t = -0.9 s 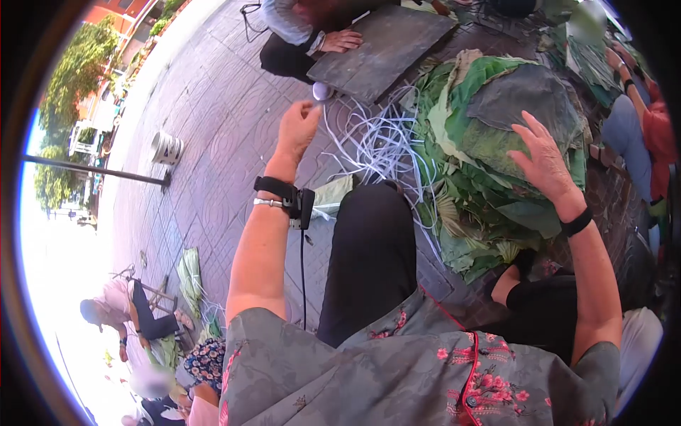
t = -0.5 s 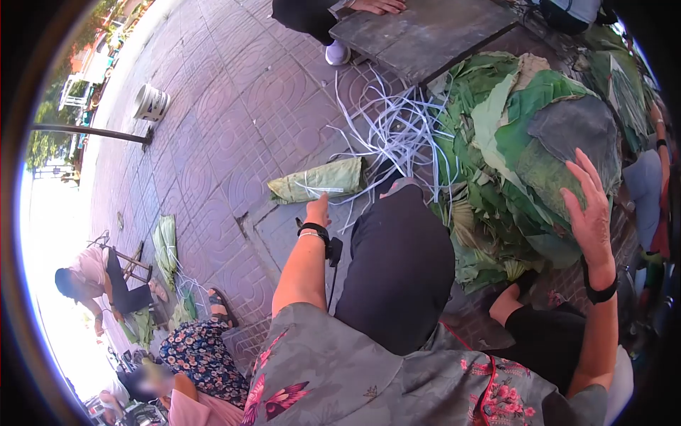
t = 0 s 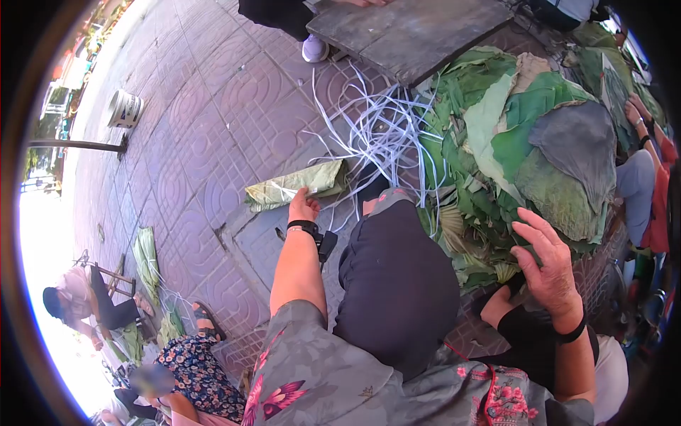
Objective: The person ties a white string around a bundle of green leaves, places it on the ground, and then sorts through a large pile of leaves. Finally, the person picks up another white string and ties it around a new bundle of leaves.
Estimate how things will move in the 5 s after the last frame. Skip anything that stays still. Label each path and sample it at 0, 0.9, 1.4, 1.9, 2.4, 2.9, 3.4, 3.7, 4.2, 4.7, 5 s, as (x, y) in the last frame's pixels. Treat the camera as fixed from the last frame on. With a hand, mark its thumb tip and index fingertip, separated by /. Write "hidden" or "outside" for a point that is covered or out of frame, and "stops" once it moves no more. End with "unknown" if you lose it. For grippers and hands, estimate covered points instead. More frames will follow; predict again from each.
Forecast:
folded green leaf bundle: (297, 185) hidden (638, 255) (634, 255) (636, 253) (635, 248) (629, 253) (626, 257) (623, 257) (627, 267) (626, 263)
white plastic string: (289, 191) (662, 182) (627, 219) (620, 233) (630, 223) (616, 228) (612, 235) (603, 240) (601, 232) (572, 160) (470, 84)

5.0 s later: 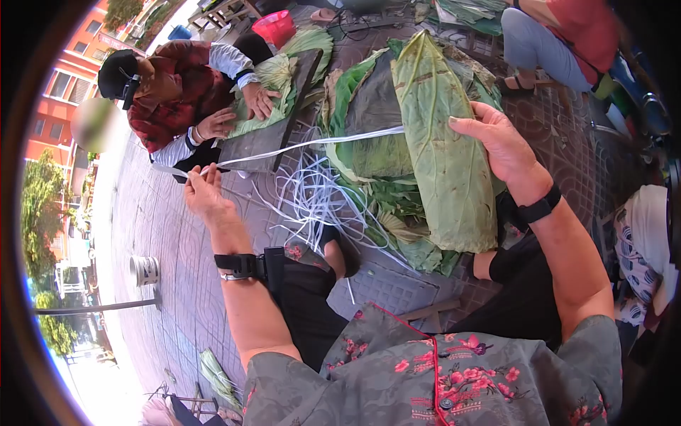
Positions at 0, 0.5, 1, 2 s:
folded green leaf bundle: (444, 144) (443, 137) (412, 156) (431, 143)
left hand: (189, 170)/(195, 165) (278, 160)/(277, 159) (383, 125)/(411, 129) (362, 128)/(351, 114)
right hand: (456, 120)/(448, 109) (457, 114)/(449, 104) (431, 130)/(413, 120) (476, 110)/(456, 86)

